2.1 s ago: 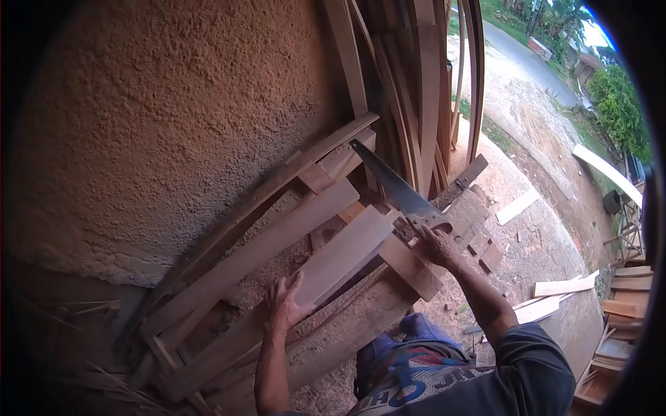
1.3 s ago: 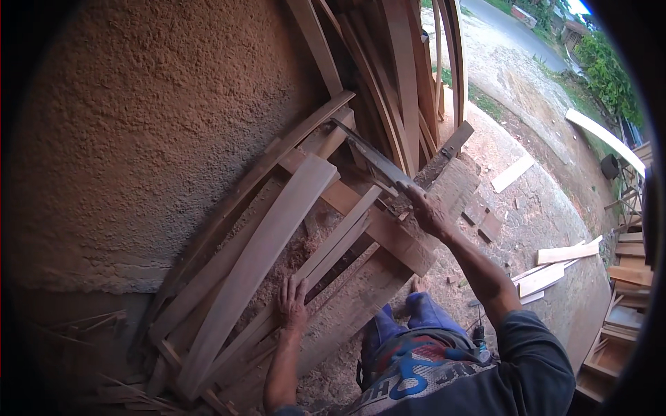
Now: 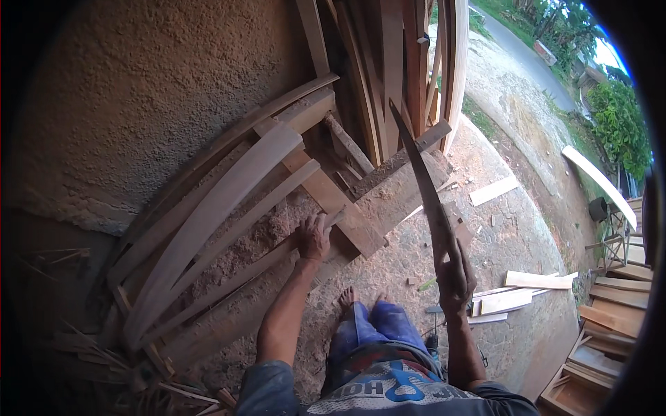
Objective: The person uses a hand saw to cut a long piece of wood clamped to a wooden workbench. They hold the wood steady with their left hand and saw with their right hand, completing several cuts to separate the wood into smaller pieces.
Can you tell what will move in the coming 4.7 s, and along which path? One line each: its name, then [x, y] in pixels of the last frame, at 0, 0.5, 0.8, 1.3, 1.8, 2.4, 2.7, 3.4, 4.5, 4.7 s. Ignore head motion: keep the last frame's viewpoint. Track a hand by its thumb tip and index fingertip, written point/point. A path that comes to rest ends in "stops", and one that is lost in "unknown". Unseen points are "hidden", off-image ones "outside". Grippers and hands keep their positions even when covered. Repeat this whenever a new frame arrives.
hand saw: [432, 203] [401, 239] [414, 262] [415, 273] [414, 269] [413, 270] [410, 265] [416, 284] [381, 235] [394, 249]
left hand: [330, 227]/[324, 216] [361, 231]/[356, 219] [361, 221]/[354, 212] [354, 207]/[344, 208] [343, 211]/[341, 204] [351, 210]/[343, 207] [346, 210]/[341, 205] [345, 214]/[342, 210] [340, 213]/[336, 209] [350, 215]/[346, 208]
right hand: [443, 263]/[453, 241] [426, 294]/[436, 272] [433, 311]/[445, 288] [432, 320]/[444, 298] [435, 321]/[446, 298] [435, 318]/[442, 296] [432, 310]/[436, 291] [438, 334]/[442, 312] [395, 271]/[398, 251] [413, 293]/[416, 274]

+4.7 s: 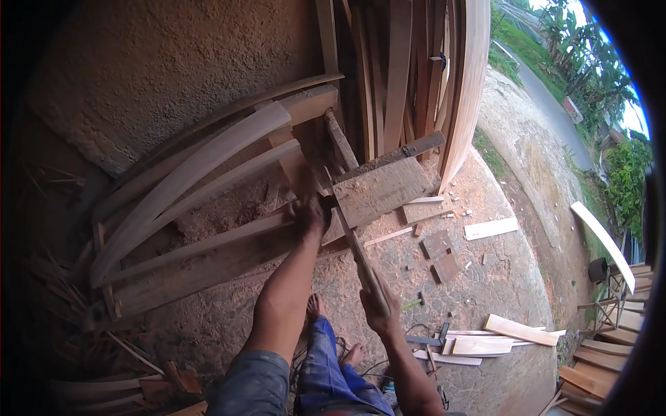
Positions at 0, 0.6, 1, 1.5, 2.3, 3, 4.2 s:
hand saw: [352, 237] [363, 275] [346, 233] [347, 232] [349, 235] [341, 220] [367, 285]
right hand: [364, 293]/[371, 271] [376, 335]/[383, 312] [359, 287]/[366, 264] [360, 285]/[365, 263] [361, 288]/[369, 264] [352, 262]/[357, 240] [383, 353]/[392, 332]

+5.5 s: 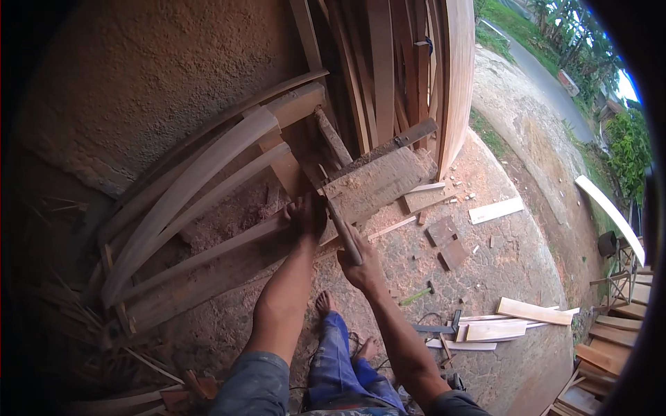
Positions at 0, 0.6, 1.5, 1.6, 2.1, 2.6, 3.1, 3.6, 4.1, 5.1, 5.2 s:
hand saw: [333, 210] [337, 225] [389, 279] [414, 278] [396, 256] [405, 247] [401, 260] [415, 254] [411, 234] [371, 227] [364, 221]
long narrow wooden strip: [216, 253] [219, 253] [221, 251] [221, 256] [211, 252] [153, 255] [88, 334] [134, 207] [238, 248] [189, 272] [180, 279]
left hand: [309, 203]/[308, 197] [314, 203]/[307, 200] [210, 241]/[189, 248] [184, 258]/[176, 268] [179, 260]/[183, 261] [149, 252]/[154, 255] [116, 275]/[125, 279] [155, 271]/[153, 263] [199, 293]/[192, 281] [207, 267]/[204, 257] [198, 264]/[193, 258]
right hand: [344, 257]/[349, 230] [350, 275]/[355, 246] [404, 341]/[418, 320] [418, 349]/[432, 329] [419, 310]/[428, 289] [436, 293]/[438, 302] [425, 307]/[432, 319] [425, 313]/[425, 322] [416, 297]/[418, 292] [380, 271]/[387, 247] [379, 271]/[386, 246]

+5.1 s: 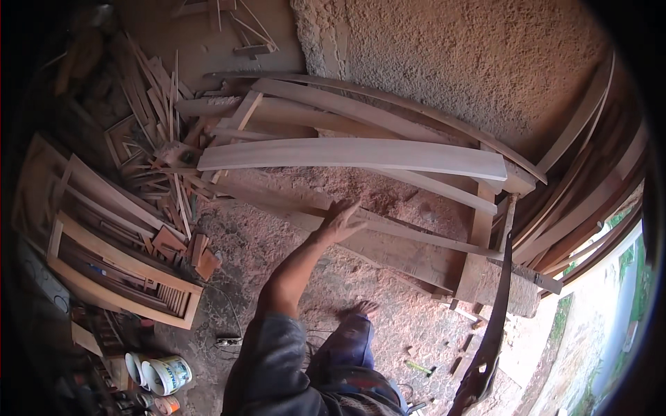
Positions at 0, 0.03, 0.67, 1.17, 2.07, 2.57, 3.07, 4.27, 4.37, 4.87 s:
hand saw: [495, 322] [495, 315] [493, 319] [486, 321] [477, 329] [475, 332] [475, 328] [471, 334] [462, 355] [458, 356]
long narrow wooden strip: [356, 216] [343, 213] [343, 213] [382, 220] [398, 228] [397, 233] stops
left hand: [349, 214]/[353, 203] [346, 205]/[345, 194] [317, 148]/[317, 153] [340, 223]/[337, 210] [468, 260]/[467, 255] [476, 255]/[468, 253] stops
right hand: [472, 352]/[489, 342] [472, 351]/[489, 341] [469, 359]/[486, 348] [461, 374]/[481, 364] [448, 370]/[470, 361] [446, 373]/[470, 365] [447, 371]/[469, 361] [444, 379]/[463, 367] [436, 400]/[456, 389] [430, 400]/[450, 389]

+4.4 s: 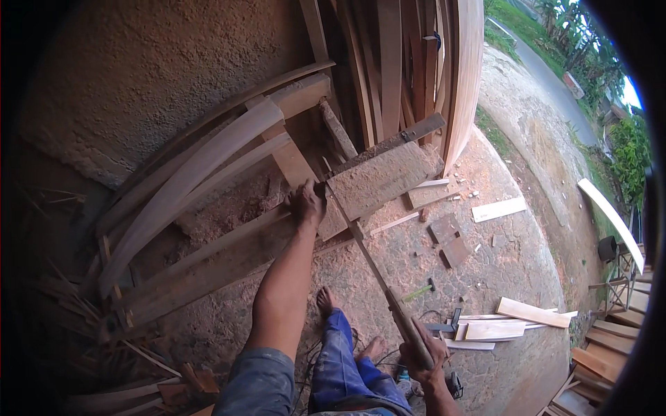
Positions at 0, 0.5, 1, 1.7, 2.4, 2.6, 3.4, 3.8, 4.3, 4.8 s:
hand saw: [381, 281] [380, 284] [379, 283] [350, 222] [337, 210] [377, 279] [336, 202] [339, 219] [358, 235] [361, 252]
left hand: [322, 184]/[314, 186] [316, 184]/[310, 187] [318, 187]/[313, 186] [321, 188]/[316, 188] [310, 186]/[309, 184] [317, 188]/[316, 188] [312, 187]/[311, 183] [307, 188]/[305, 184] [317, 186]/[316, 186] [315, 190]/[314, 189]
right hand: [403, 341]/[411, 315] [399, 344]/[406, 319] [393, 338]/[403, 313] [362, 267]/[368, 243] [348, 252]/[354, 226] [395, 338]/[401, 315] [349, 244]/[354, 217] [351, 265]/[356, 237] [372, 288]/[376, 261] [378, 309]/[386, 282]

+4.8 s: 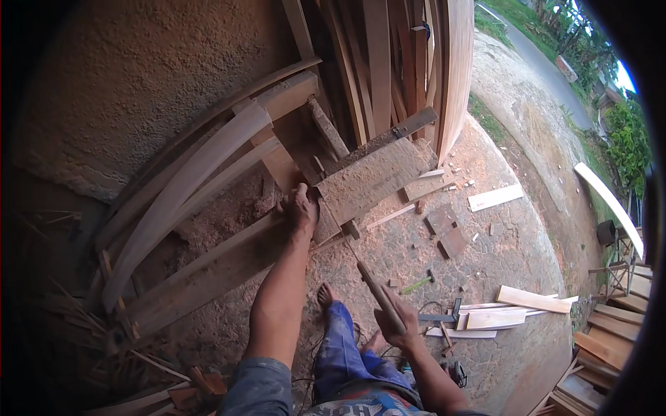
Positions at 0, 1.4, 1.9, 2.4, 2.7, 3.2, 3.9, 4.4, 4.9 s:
hand saw: [356, 257] [355, 242] [397, 230] [447, 162] [468, 168] [459, 181] [392, 171] [306, 165] [292, 168]
long narrow wooden strip: [219, 253] [216, 256] [219, 261] [197, 154] [204, 49] [334, 44] hidden hidden hidden
long narrow wooden strip: [199, 199] [199, 199] [199, 199] [199, 199] [199, 199] [199, 199] [199, 199] [170, 231] [183, 216]
left hand: [308, 194]/[306, 193] [311, 197]/[308, 196] [178, 270]/[180, 276] [169, 153]/[174, 151] [168, 32]/[173, 40] [340, 30]/[329, 34] [201, 214]/[203, 213] [147, 249]/[152, 258] [156, 239]/[166, 239]
right hand: [376, 312]/[382, 286] [373, 298]/[382, 271] [410, 291]/[423, 267] [460, 227]/[465, 207] [475, 233]/[487, 216] [469, 240]/[480, 220] [421, 227]/[425, 215] [349, 217]/[358, 207] [330, 216]/[345, 199]

